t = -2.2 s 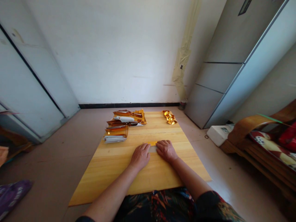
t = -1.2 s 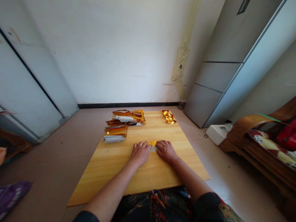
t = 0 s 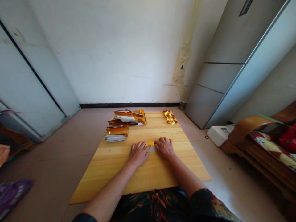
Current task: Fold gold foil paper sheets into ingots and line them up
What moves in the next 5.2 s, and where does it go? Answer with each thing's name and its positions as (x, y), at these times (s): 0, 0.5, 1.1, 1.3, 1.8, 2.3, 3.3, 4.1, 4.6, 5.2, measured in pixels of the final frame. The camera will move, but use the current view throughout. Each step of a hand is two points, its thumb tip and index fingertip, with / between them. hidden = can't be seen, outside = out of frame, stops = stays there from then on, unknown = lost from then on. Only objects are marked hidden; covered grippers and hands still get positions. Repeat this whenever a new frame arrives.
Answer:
left hand: (148, 153)/(151, 146) (149, 152)/(151, 147) (150, 150)/(151, 152) (151, 153)/(153, 152) (152, 150)/(153, 151) (152, 151)/(153, 151) (151, 149)/(152, 151) (151, 151)/(154, 150) stops
right hand: (156, 144)/(154, 143) (161, 147)/(156, 140) (156, 153)/(154, 148) (156, 151)/(154, 147) (158, 151)/(155, 147) (157, 147)/(156, 148) stops

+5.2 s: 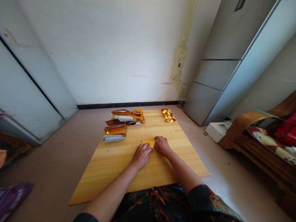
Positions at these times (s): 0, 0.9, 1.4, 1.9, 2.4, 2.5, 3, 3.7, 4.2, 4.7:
left hand: (147, 152)/(154, 149) (147, 153)/(153, 150) (148, 152)/(153, 150) (150, 149)/(152, 151) (146, 147)/(150, 148) (146, 147)/(149, 149) (146, 152)/(148, 151) (146, 152)/(147, 152) stops
right hand: (156, 144)/(154, 143) (158, 145)/(156, 145) (155, 147)/(156, 146) (158, 144)/(154, 145) (153, 150)/(150, 150) (152, 152)/(149, 151) (151, 149)/(149, 149) (150, 152)/(148, 150) (150, 152)/(148, 150) (148, 148)/(149, 148)

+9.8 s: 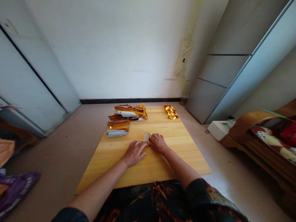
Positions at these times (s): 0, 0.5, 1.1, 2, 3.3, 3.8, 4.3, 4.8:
right hand: (150, 141)/(150, 141) (150, 141)/(150, 141) (150, 143)/(152, 143) (152, 144)/(152, 142) (152, 145)/(151, 141) (156, 140)/(152, 141) (151, 144)/(151, 142) (152, 144)/(152, 141)

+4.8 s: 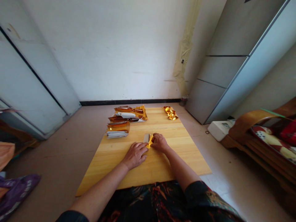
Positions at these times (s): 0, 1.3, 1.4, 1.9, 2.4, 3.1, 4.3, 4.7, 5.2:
left hand: (145, 155)/(149, 151) (145, 144)/(145, 145) (145, 145)/(145, 145) (143, 145)/(144, 145) (147, 143)/(146, 142) (144, 143)/(145, 143) (142, 148)/(147, 143) (142, 149)/(148, 145) (143, 149)/(146, 146)

